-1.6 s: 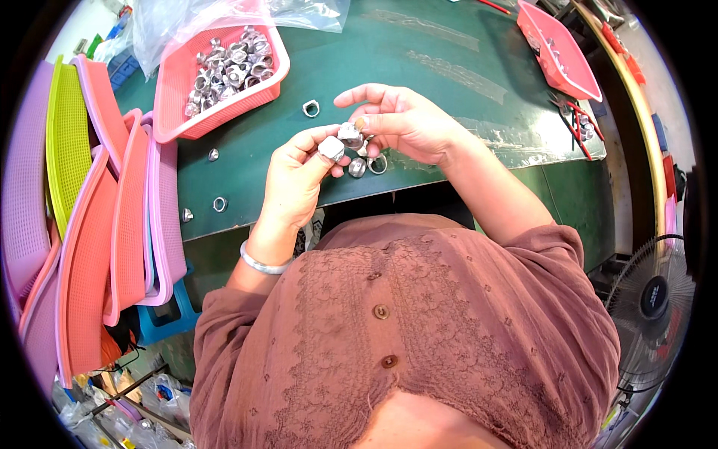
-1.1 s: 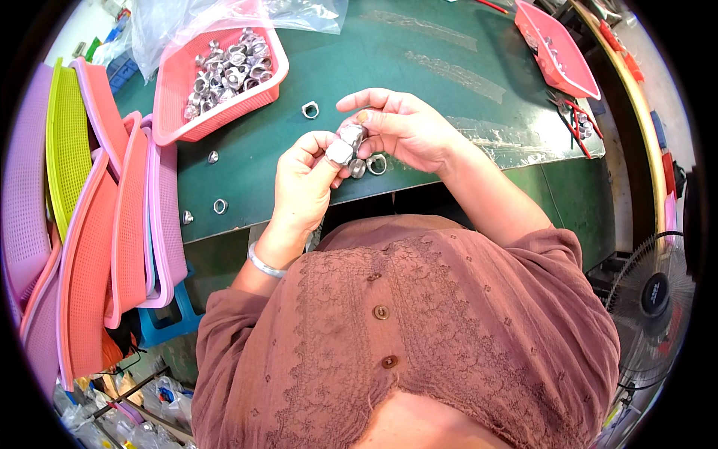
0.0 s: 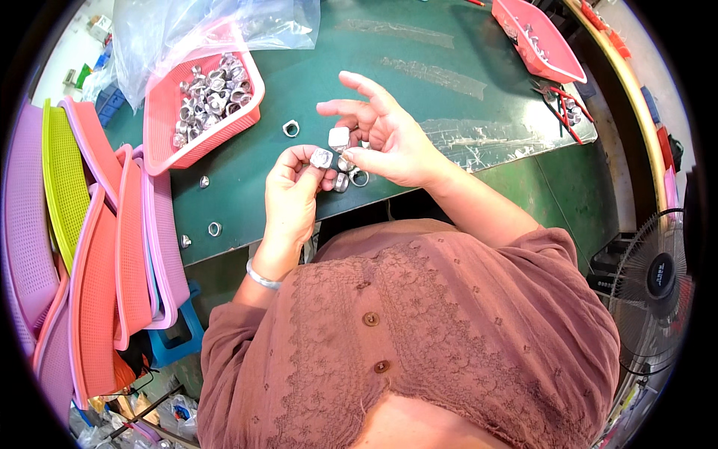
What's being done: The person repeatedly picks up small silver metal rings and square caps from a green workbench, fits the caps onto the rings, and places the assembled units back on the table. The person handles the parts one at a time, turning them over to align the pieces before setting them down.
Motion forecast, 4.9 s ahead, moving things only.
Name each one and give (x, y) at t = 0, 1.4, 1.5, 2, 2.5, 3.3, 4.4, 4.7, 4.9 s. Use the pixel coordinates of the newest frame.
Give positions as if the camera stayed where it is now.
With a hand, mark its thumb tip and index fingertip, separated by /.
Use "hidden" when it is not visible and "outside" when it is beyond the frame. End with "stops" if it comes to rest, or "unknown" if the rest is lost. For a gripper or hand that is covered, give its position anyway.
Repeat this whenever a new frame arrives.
silver square-faced ring: (339, 138) (340, 133) (340, 135) (338, 137) (336, 137) (334, 138) (311, 133) (310, 127) (308, 127)
left hand: (321, 158)/(321, 154) (318, 141)/(332, 143) (322, 138)/(340, 144) (318, 134)/(344, 138) (315, 135)/(341, 137) (313, 135)/(339, 137) (303, 135)/(327, 129) (297, 127)/(323, 129) (292, 126)/(322, 129)
right hand: (349, 151)/(342, 79) (352, 146)/(352, 73) (349, 147)/(349, 75) (344, 148)/(343, 77) (343, 148)/(342, 80) (341, 150)/(339, 80) (339, 152)/(318, 125) (332, 166)/(318, 130) (332, 175)/(322, 124)

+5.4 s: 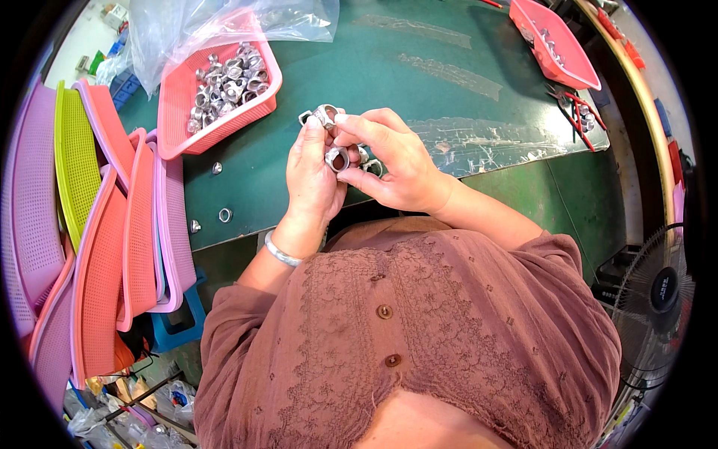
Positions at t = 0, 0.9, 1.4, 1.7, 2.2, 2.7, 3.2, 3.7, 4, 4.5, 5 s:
silver square-faced ring: (326, 116) (320, 115) (311, 116) (311, 117) (311, 120) (310, 123) (310, 124) (309, 125) (311, 125) (312, 124) (352, 120)
left hand: (311, 115)/(341, 118) (307, 119)/(331, 117) (304, 121)/(318, 113) (305, 123)/(316, 114) (308, 128)/(312, 115) (307, 133)/(309, 117) (307, 134)/(311, 120) (304, 132)/(314, 121) (307, 134)/(313, 121) (310, 131)/(319, 121) (314, 117)/(342, 125)
right hand: (346, 172)/(340, 120) (349, 163)/(342, 105) (349, 159)/(343, 100) (344, 158)/(340, 102) (342, 157)/(339, 102) (338, 159)/(334, 104) (338, 156)/(330, 116) (337, 152)/(328, 121) (337, 155)/(327, 122) (340, 141)/(333, 94) (360, 122)/(345, 83)

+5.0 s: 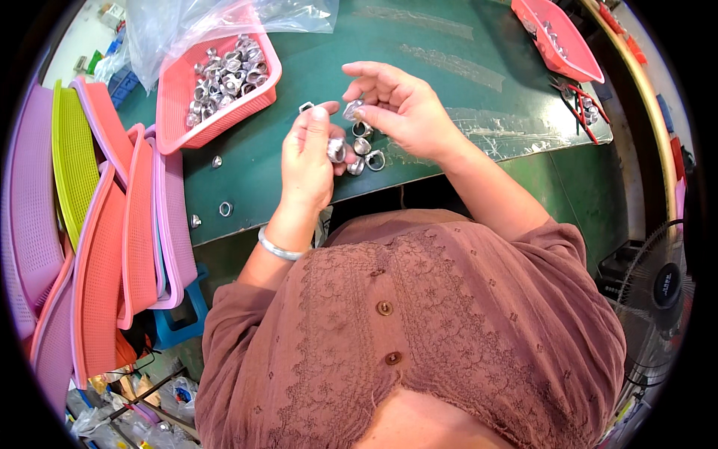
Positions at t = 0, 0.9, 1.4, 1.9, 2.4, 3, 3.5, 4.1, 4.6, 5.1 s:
silver square-faced ring: (335, 149) (277, 134) (286, 133) stops
silver square-faced ring: (353, 110) (388, 109) (394, 108) (397, 110) (400, 102) (407, 99) (407, 98) (413, 98) (426, 105) (429, 105)
silver square-faced ring: (362, 128) (362, 128) (362, 128) (364, 128) (366, 100) (370, 101) (376, 102) (384, 102) (395, 103) (403, 110)
left hand: (314, 108)/(343, 115) (295, 138)/(278, 116) (293, 135)/(285, 114) (354, 126)/(359, 114) (360, 99)/(364, 91) (367, 98)/(373, 89) (373, 98)/(380, 92) (378, 100)/(385, 93) (390, 102)/(395, 94) (398, 108)/(402, 100)
right hand: (361, 113)/(346, 73) (399, 117)/(387, 71) (404, 116)/(394, 72) (405, 118)/(399, 75) (406, 111)/(399, 79) (415, 108)/(404, 78) (421, 105)/(409, 71) (431, 113)/(411, 75) (443, 124)/(408, 80) (441, 130)/(415, 87)

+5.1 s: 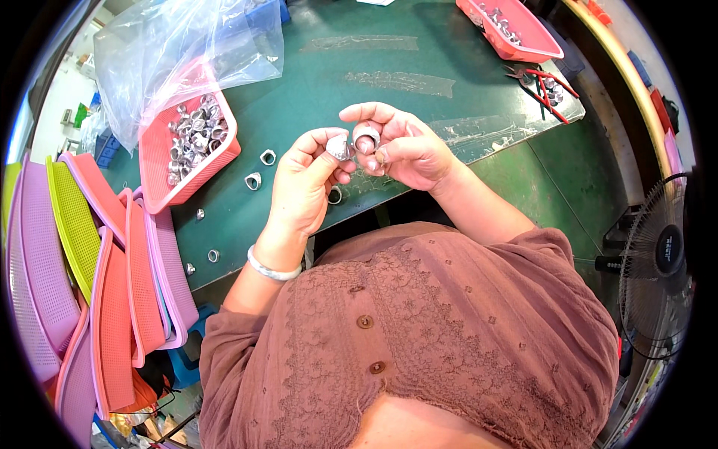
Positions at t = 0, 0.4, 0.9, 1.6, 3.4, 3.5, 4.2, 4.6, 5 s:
silver square-faced ring: (366, 136) (362, 139) (357, 162) (339, 154) hidden hidden hidden hidden hidden
silver square-faced ring: (340, 147) (333, 149) (339, 186) (330, 185) hidden hidden hidden hidden hidden
silver square-faced ring: hidden hidden hidden hidden (319, 183) (319, 182) (308, 172) (316, 170) (320, 161)
silver square-faced ring: (339, 160) (339, 160) (339, 160) (339, 160) (339, 160) (339, 160) (338, 152) (342, 153) (349, 147)
left hand: (339, 145)/(343, 135) (337, 150)/(344, 136) (346, 157)/(356, 162) (336, 157)/(344, 145) (309, 182)/(318, 170) (310, 180)/(317, 168) (305, 170)/(317, 159) (308, 166)/(322, 160) (302, 158)/(323, 160)
right hand: (382, 156)/(350, 121) (368, 153)/(347, 129) (362, 163)/(323, 131) (360, 148)/(345, 97) (413, 87)/(391, 75) (397, 111)/(370, 102) (347, 146)/(336, 151) stops

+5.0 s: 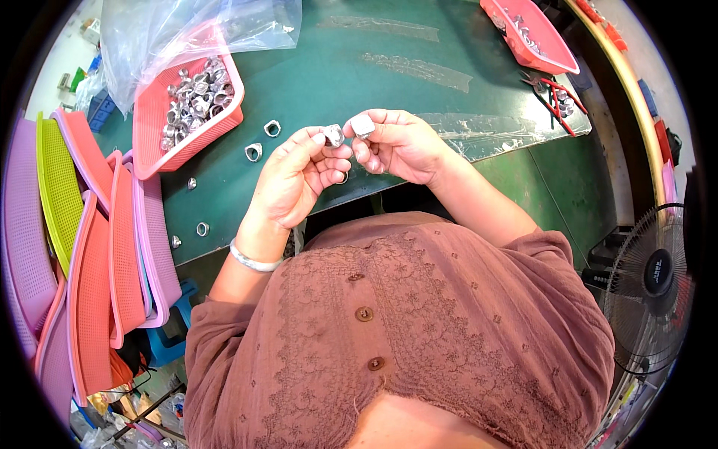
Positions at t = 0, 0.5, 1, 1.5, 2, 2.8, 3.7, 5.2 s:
silver square-faced ring: (333, 136) (334, 138) (322, 134) (315, 127) (318, 128) (325, 135) (331, 136) hidden
silver square-faced ring: (362, 126) (368, 129) (363, 125) (355, 139) (351, 143) (346, 131) (348, 130) hidden
silver square-faced ring: (322, 181) (322, 181) (322, 181) (322, 181) (322, 181) (322, 181) (322, 181) (299, 170)
left hand: (313, 132)/(334, 136) (313, 135)/(331, 134) (309, 144)/(318, 139) (305, 133)/(320, 130) (311, 138)/(323, 134) (324, 147)/(328, 140) (329, 153)/(334, 143) (312, 181)/(300, 165)
right hand: (365, 124)/(352, 130) (365, 125)/(352, 130) (368, 131)/(362, 129) (361, 142)/(354, 141) (362, 152)/(353, 141) (355, 146)/(355, 138) (355, 147)/(355, 136) (396, 104)/(388, 76)

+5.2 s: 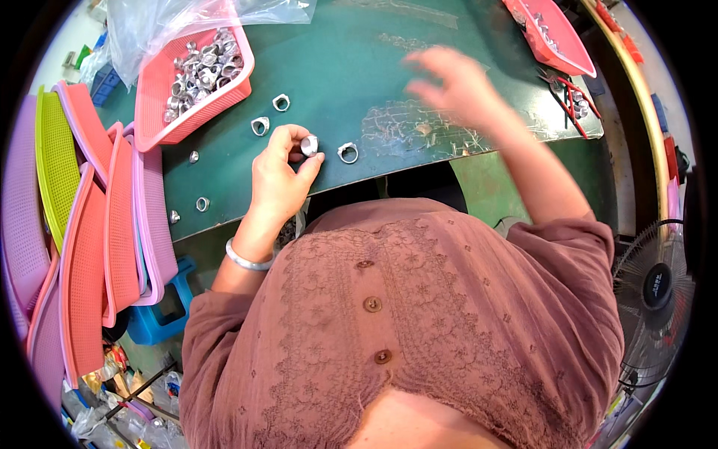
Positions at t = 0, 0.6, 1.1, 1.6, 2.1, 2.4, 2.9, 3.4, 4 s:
silver square-faced ring: (309, 145) (324, 152) (332, 148) (334, 138) (339, 137) (348, 137) hidden hidden hidden
silver square-faced ring: (348, 153) (349, 146) (349, 146) (354, 134) (357, 129) (363, 134) (512, 9) hidden hidden
left hand: (320, 158)/(310, 140) (320, 160)/(320, 139) (334, 160)/(332, 140) (341, 153)/(338, 127) (343, 153)/(337, 120) (351, 150)/(346, 112) (285, 130)/(272, 103) (275, 142)/(255, 112) (294, 121)/(297, 93)
right hand: (414, 86)/(408, 58) (355, 156)/(351, 135) (354, 155)/(352, 135) (359, 150)/(356, 127) (364, 146)/(360, 119) (361, 149)/(352, 124) (509, 14)/(511, 3) (526, 34)/(527, 21) (439, 94)/(443, 78)

